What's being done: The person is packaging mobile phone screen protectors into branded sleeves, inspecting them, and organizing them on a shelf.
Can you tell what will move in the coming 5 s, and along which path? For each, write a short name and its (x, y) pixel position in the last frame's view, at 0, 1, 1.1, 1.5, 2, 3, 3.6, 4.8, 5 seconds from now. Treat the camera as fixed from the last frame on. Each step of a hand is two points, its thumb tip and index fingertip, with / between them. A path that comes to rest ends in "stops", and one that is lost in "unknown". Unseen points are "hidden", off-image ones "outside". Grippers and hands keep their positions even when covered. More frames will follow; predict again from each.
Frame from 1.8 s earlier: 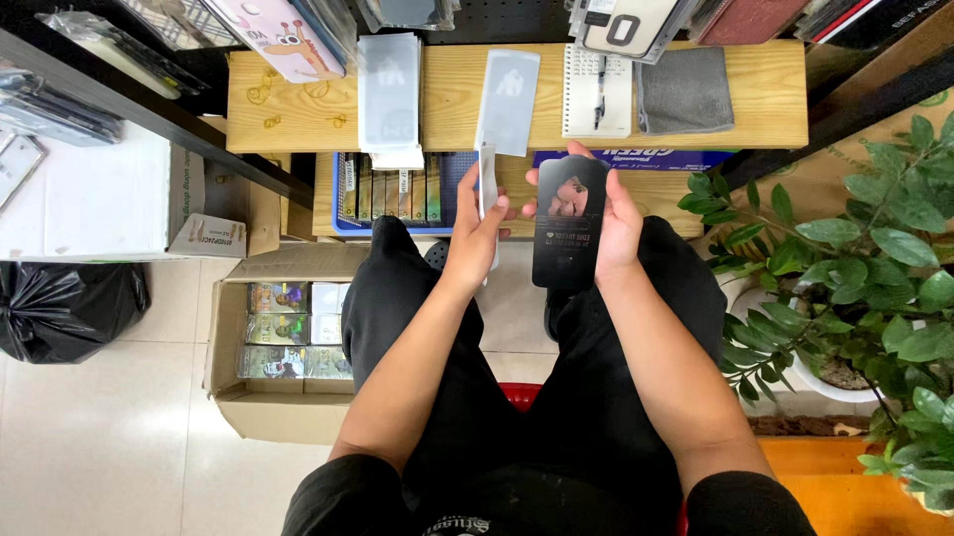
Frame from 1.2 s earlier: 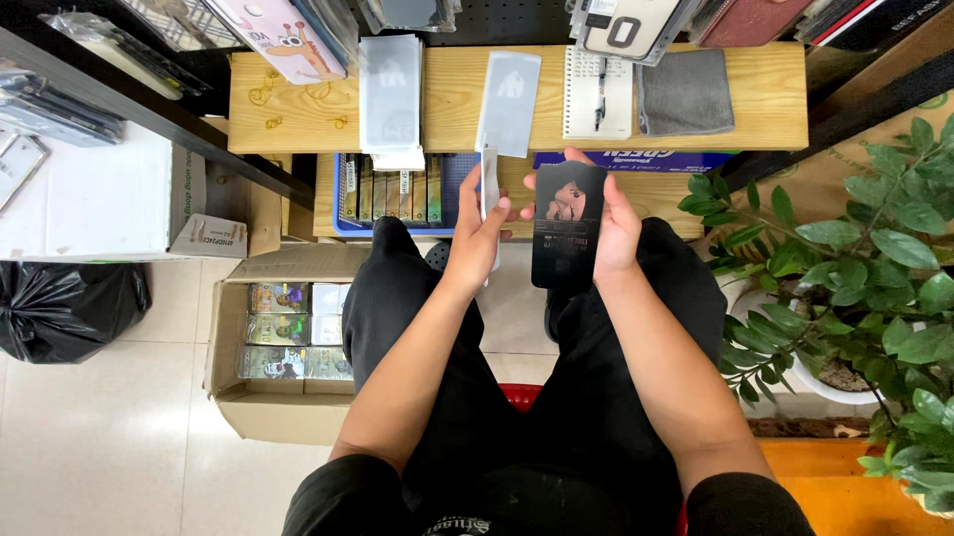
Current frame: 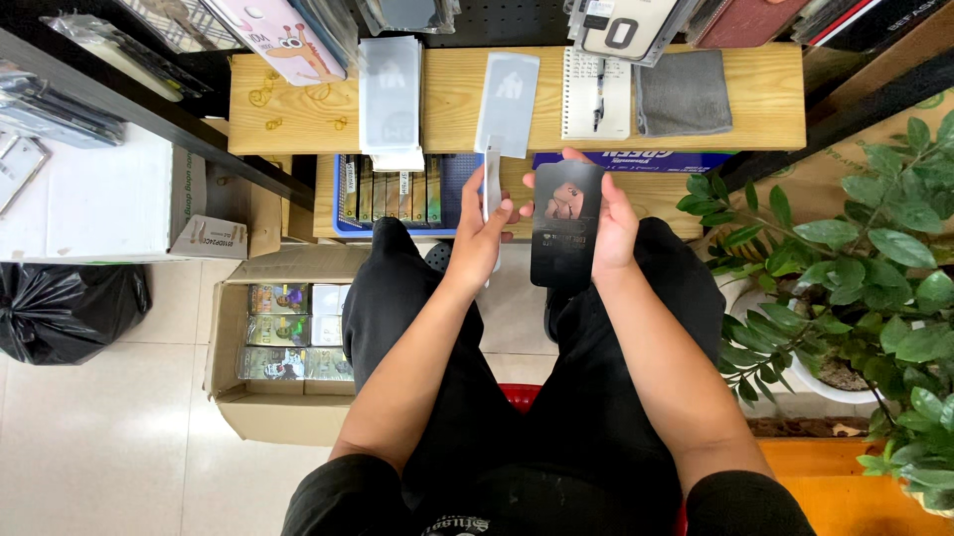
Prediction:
black screen protector with gorilla logo: (565, 225) (558, 213) (549, 215) (553, 217) (583, 226) (559, 258) (614, 198) (615, 210) (614, 210)
white translucent sleeve: (492, 194) (525, 205) (536, 207) (521, 239) (539, 256) (498, 248) (516, 285) (521, 304) (525, 305)
left hand: (506, 201)/(483, 169) (546, 219)/(529, 174) (554, 225)/(537, 178) (526, 211)/(569, 220) (542, 217)/(579, 240) (485, 192)/(487, 192) (543, 254)/(540, 249) (552, 274)/(548, 270) (557, 277)/(552, 272)
right hand: (609, 183)/(567, 152) (588, 166)/(578, 143) (572, 175)/(577, 153) (622, 168)/(591, 138) (658, 160)/(591, 135) (568, 203)/(537, 181) (686, 130)/(619, 115) (687, 142)/(613, 131) (687, 147)/(611, 133)

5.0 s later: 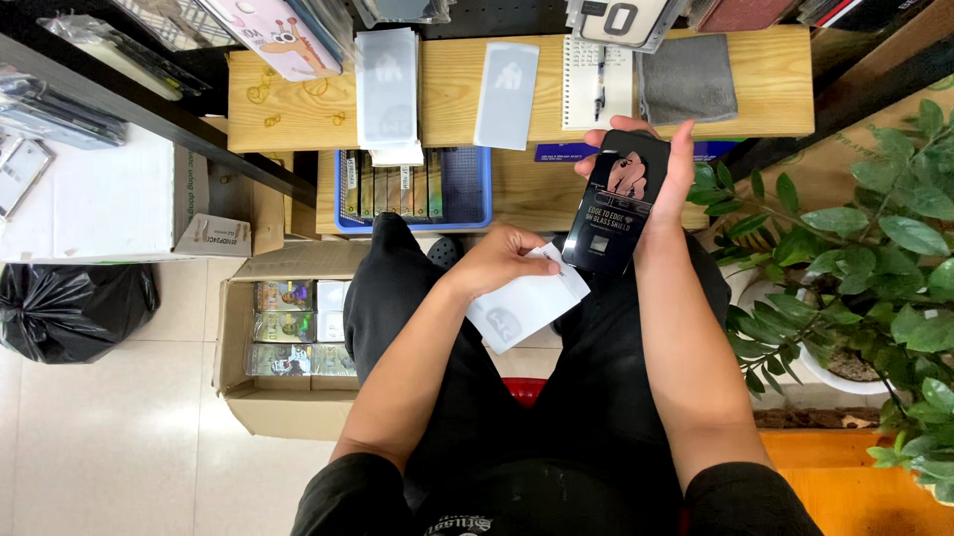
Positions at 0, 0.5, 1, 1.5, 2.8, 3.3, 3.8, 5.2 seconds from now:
black screen protector with gorilla logo: (617, 201) (614, 202) (605, 199) (599, 202) (521, 194) hidden hidden hidden
white translucent sleeve: (528, 299) (534, 304) (550, 293) (555, 293) (516, 253) (520, 239) (481, 199) (387, 87)
left hand: (559, 270)/(554, 265) (568, 277)/(564, 271) (574, 259)/(570, 255) (574, 253)/(570, 250) (513, 204)/(519, 200) (533, 228)/(525, 205) (484, 181)/(467, 170) (532, 177)/(531, 139)
right hand: (691, 135)/(613, 122) (687, 137)/(609, 123) (676, 138)/(606, 123) (660, 129)/(584, 129) (537, 206)/(527, 175) (537, 200)/(537, 177) (509, 234)/(509, 231) (516, 282)/(502, 254)

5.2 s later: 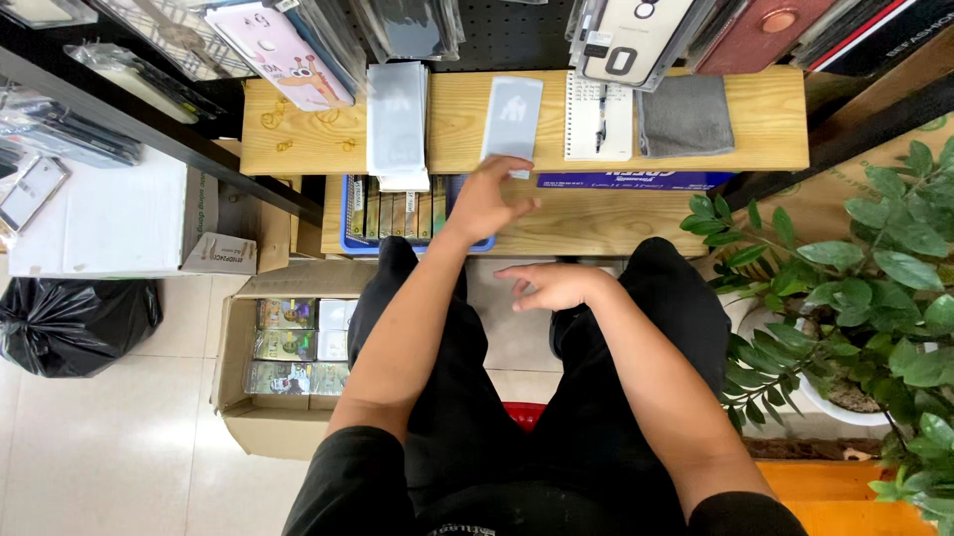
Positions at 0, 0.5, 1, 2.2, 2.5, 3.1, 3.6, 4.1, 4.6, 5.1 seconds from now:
white translucent sleeve: (511, 125) (509, 102) (558, 189) (543, 228) (549, 233) (554, 243) (553, 255) (557, 267) (567, 276) (567, 289)
black screen protector with gorilla logo: hidden hidden hidden (560, 162) (572, 169) (571, 182) (572, 192) (576, 208) (604, 204) (604, 211)
left hand: (534, 205)/(533, 168) (529, 201)/(505, 148) (528, 258)/(496, 232) (532, 267)/(522, 243) (536, 270)/(529, 246) (540, 282)/(537, 251) (538, 274)/(539, 262) (553, 275)/(553, 259) (553, 286)/(559, 270) (550, 325)/(568, 263)
right hand: (516, 306)/(503, 278) (523, 258)/(521, 234) (565, 185)/(562, 177) (566, 199)/(566, 188) (592, 188)/(595, 183) (590, 198)/(598, 191) (587, 202)/(594, 191) (586, 200)/(587, 198) (622, 184)/(615, 185) (631, 194)/(587, 173)

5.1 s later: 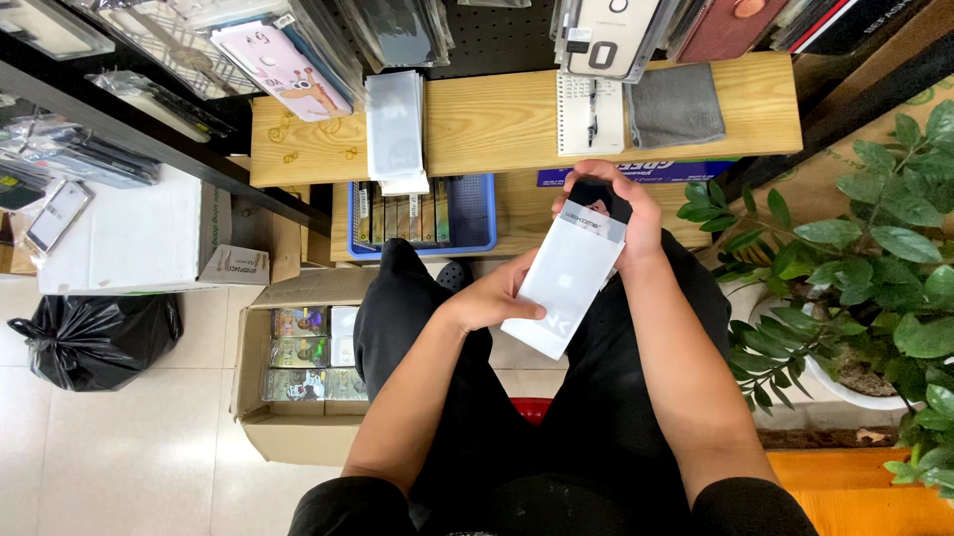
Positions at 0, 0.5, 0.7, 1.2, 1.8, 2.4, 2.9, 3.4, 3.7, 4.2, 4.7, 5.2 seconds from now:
white translucent sleeve: (563, 280) (562, 299) (550, 312) (534, 306) (509, 308) (491, 315) (498, 341) (503, 356) (496, 357) (494, 355) (473, 355) (466, 347)
black screen protector with gorilla logo: (596, 203) (618, 207) (599, 220) (594, 227) (529, 266) (500, 260) (503, 268) (522, 293) (513, 288) (513, 290) (496, 289) (476, 276)
left hand: (549, 316)/(565, 255) (543, 293)/(568, 264) (547, 265)/(600, 272) (529, 260)/(583, 272) (496, 227)/(560, 247) (460, 220)/(538, 227) (461, 238)/(523, 225) (487, 263)/(531, 264) (477, 259)/(522, 259) (476, 261)/(520, 256) (459, 247)/(523, 249) (435, 246)/(497, 236)
right hand: (621, 184)/(578, 166) (661, 161)/(619, 154) (642, 166)/(599, 162) (662, 156)/(615, 157) (581, 188)/(543, 186) (587, 192)/(583, 213) (575, 230)/(572, 218) (535, 299)/(529, 231) (521, 342)/(510, 281) (533, 338)/(521, 273) (486, 369)/(470, 316) (485, 398)/(466, 349)

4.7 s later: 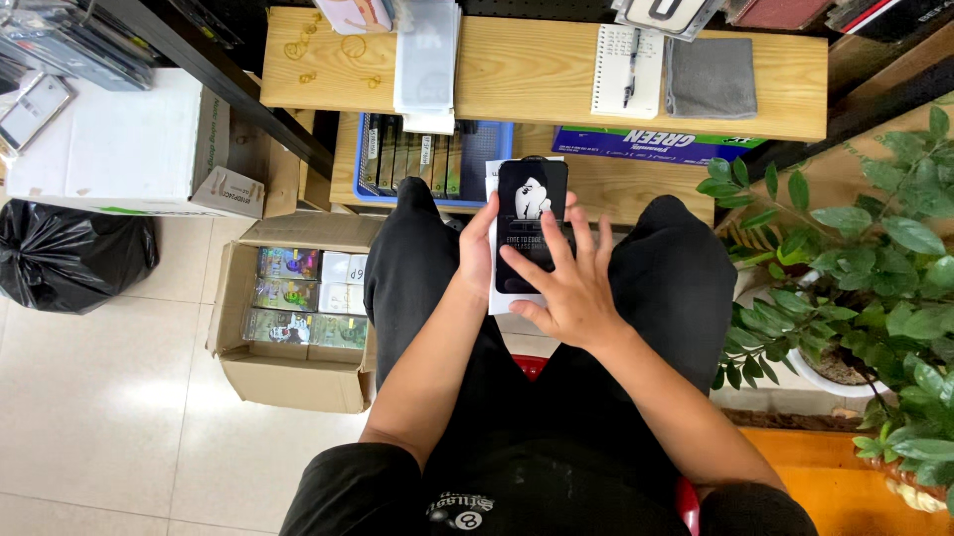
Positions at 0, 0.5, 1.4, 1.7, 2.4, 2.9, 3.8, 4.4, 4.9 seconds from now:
white translucent sleeve: (499, 290) (490, 284) (512, 298) (511, 297) (518, 306) (520, 303) (522, 305) (517, 299) (501, 292)
black screen protector with gorilla logo: (531, 226) (509, 212) (537, 229) (536, 226) (547, 240) (550, 229) (544, 231) (534, 224) (517, 212)
left hand: (498, 178)/(564, 187) (471, 176)/(536, 173) (503, 196)/(554, 197) (504, 188)/(565, 192) (527, 202)/(572, 214) (536, 177)/(580, 189) (511, 195)/(553, 201) (498, 182)/(554, 194) (480, 175)/(550, 179)
right hand: (508, 308)/(499, 252) (503, 337)/(490, 287) (554, 270)/(550, 215) (532, 312)/(516, 255) (571, 249)/(573, 185) (521, 275)/(511, 221) (561, 224)/(578, 160) (540, 245)/(547, 185) (514, 324)/(489, 270)

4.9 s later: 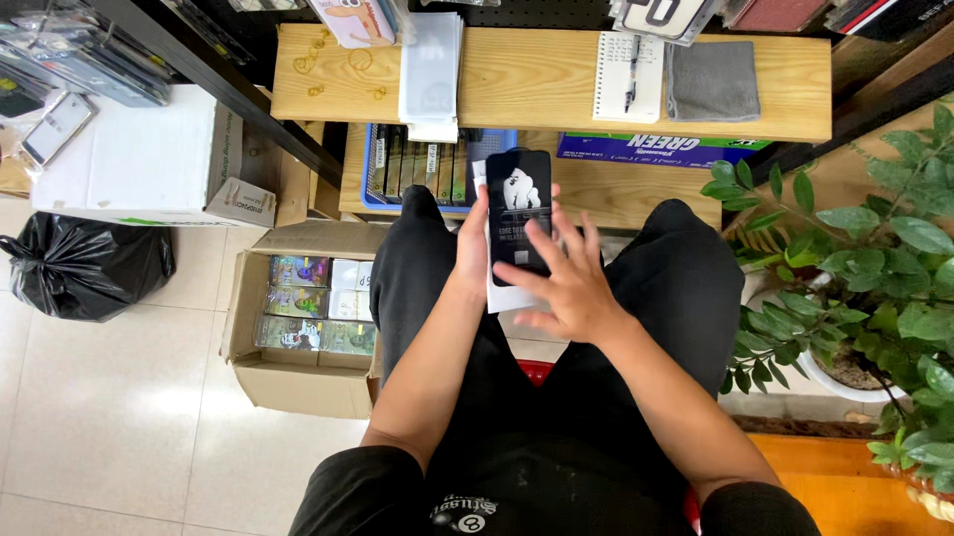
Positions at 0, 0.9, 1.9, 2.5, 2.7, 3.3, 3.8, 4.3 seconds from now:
white translucent sleeve: (504, 296) (488, 285) (508, 292) (524, 315) (528, 313) (541, 240) (555, 233) (542, 228)
black screen protector with gorilla logo: (519, 217) (502, 206) (511, 213) (552, 247) (558, 245) (568, 233) (576, 220) (562, 213)
left hand: (483, 182)/(551, 185) (466, 175)/(521, 168) (474, 179)/(535, 174) (522, 201)/(574, 228) (538, 196)/(589, 230) (557, 226)/(577, 214) (572, 236)/(582, 205) (569, 225)/(570, 200)
right hand: (516, 327)/(492, 274) (500, 329)/(481, 282) (559, 294)/(542, 241) (598, 271)/(599, 199) (611, 261)/(611, 189) (609, 239)/(601, 184) (613, 234)/(608, 180) (570, 264)/(575, 204)

